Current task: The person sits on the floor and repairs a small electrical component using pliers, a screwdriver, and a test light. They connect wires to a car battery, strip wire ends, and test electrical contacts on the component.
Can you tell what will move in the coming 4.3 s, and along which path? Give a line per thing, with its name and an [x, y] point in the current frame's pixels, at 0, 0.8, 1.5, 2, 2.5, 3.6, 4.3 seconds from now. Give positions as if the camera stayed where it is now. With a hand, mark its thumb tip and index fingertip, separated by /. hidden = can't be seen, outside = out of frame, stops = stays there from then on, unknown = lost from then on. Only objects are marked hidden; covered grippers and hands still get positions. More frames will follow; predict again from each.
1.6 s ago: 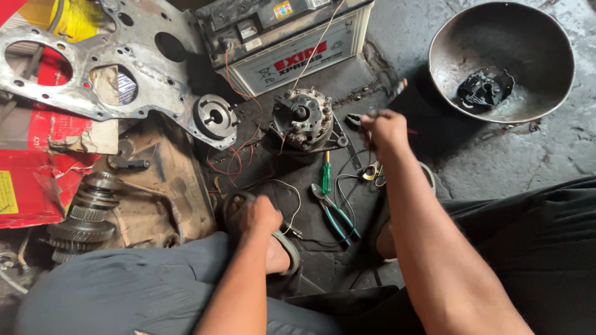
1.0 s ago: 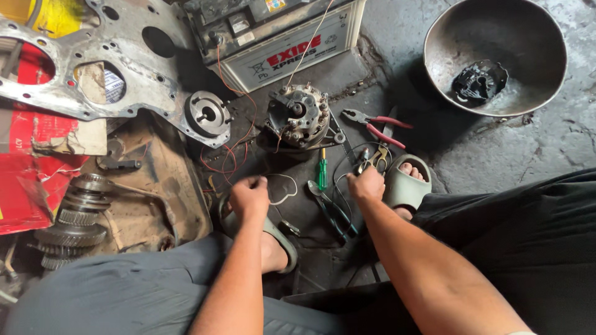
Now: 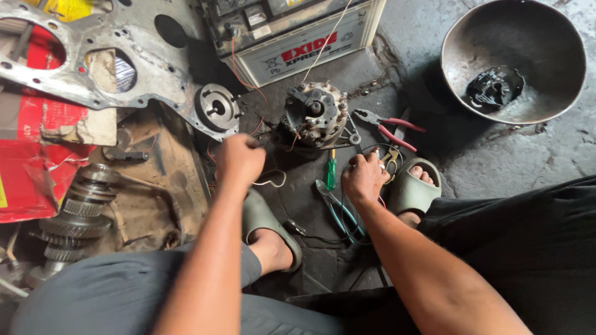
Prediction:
left hand: [261, 147]/[258, 145] [155, 114]/[161, 112] [218, 115]/[218, 115] [257, 29]/[258, 35] [291, 16]/[285, 10] [299, 36]/[299, 16] [290, 33]/[292, 11]
right hand: [348, 165]/[352, 160] [296, 109]/[301, 109] [239, 165]/[257, 164] [260, 47]/[259, 49] [319, 30]/[318, 36] [341, 33]/[341, 33] [341, 23]/[341, 25]

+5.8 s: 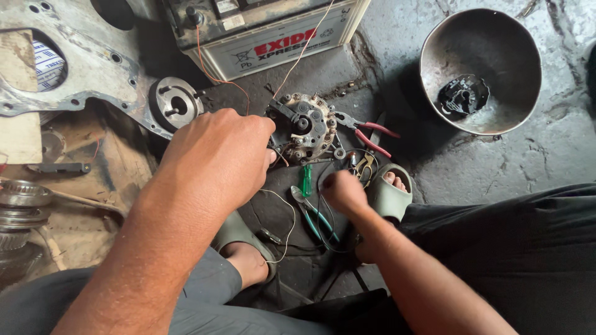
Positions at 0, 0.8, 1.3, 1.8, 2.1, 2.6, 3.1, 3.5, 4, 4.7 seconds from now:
red-handled pliers: [363, 130] [363, 130] [331, 135] [407, 108] [565, 83] [484, 136] [386, 120] [335, 129] [321, 152] [311, 162]
left hand: [268, 158]/[258, 148] [178, 195]/[160, 187] [156, 207]/[138, 196] [235, 211]/[208, 162] [457, 255]/[389, 220] [455, 228]/[403, 205] [280, 189]/[297, 128] [262, 176]/[270, 136] [253, 179]/[259, 152] [245, 178]/[253, 160]
right hand: [321, 190]/[322, 185] [312, 158]/[320, 142] [320, 144]/[331, 137] [408, 140]/[428, 106] unknown

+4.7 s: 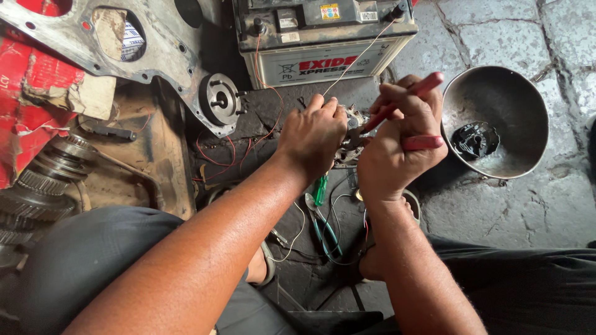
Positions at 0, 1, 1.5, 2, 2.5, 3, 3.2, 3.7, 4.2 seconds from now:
red-handled pliers: [386, 121] [383, 129] [479, 101] [435, 149] [430, 104] [449, 86] stops
left hand: [324, 132]/[332, 120] [329, 133]/[331, 127] [339, 144]/[345, 133] [365, 125]/[357, 128] [372, 116]/[372, 114] [399, 95]/[397, 92] [393, 98]/[394, 91] [369, 106]/[379, 97] [377, 112]/[395, 95]
right hand: [393, 125]/[383, 94] [389, 117]/[379, 91] [509, 94]/[529, 51] [425, 138]/[416, 133] [424, 122]/[418, 123] [457, 112]/[452, 113] [484, 62]/[483, 62] [489, 27]/[495, 3] [451, 81]/[447, 51]

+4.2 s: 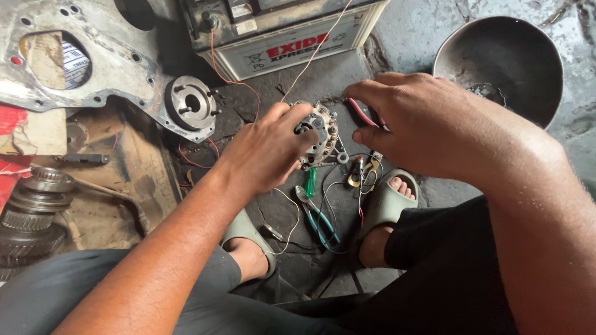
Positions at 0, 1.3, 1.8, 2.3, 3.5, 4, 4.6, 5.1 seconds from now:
left hand: [295, 160]/[311, 139] [287, 154]/[297, 148] [286, 155]/[295, 144] [286, 155]/[296, 150] [303, 161]/[312, 128] [313, 164]/[308, 132] [300, 157]/[293, 152] [298, 141]/[293, 147]
right hand: [354, 138]/[353, 91] [350, 160]/[347, 107] [354, 158]/[353, 109] [345, 163]/[345, 112] [355, 169]/[359, 124] [350, 167]/[351, 121] [352, 168]/[353, 125] [344, 176]/[342, 136]

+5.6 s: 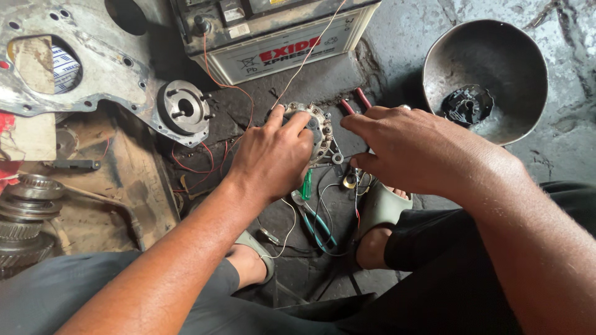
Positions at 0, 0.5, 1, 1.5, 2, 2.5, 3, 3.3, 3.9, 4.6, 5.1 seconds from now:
left hand: [298, 151]/[292, 151] [302, 120]/[293, 125] [267, 80]/[261, 88] [274, 81]/[267, 89] [271, 83]/[264, 91] [272, 81]/[265, 89] [261, 85]/[257, 92] [285, 90]/[293, 93] [265, 78]/[271, 88] [244, 174]/[228, 165] [212, 154]/[197, 135]
right hand: [352, 167]/[351, 128] [351, 167]/[347, 136] [340, 75]/[330, 103] [345, 76]/[333, 106] [342, 78]/[326, 108] [348, 65]/[320, 100] [331, 56]/[309, 95] [300, 104]/[292, 85] [346, 38]/[353, 68] [345, 80]/[348, 78] [332, 132]/[341, 129]

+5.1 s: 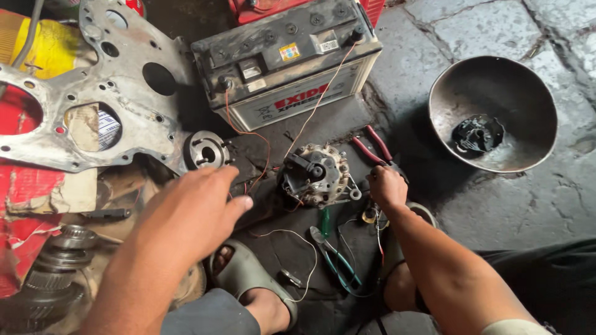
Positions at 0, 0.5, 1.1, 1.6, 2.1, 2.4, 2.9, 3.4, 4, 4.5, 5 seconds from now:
left hand: [247, 200]/[231, 182] [300, 214]/[288, 193] [322, 200]/[317, 184] [336, 206]/[331, 183] [358, 191]/[334, 187] [351, 188]/[336, 185] [329, 205]/[332, 191] [333, 201]/[327, 194] [334, 195]/[331, 182] [339, 187]/[328, 183] [326, 190]/[335, 187]
right hand: [359, 169]/[367, 165] [349, 92]/[358, 95] [492, 106]/[481, 96] [543, 116]/[519, 112] [506, 113]/[490, 105] [491, 114]/[483, 107] [484, 120]/[478, 111] [482, 120]/[477, 112] stops

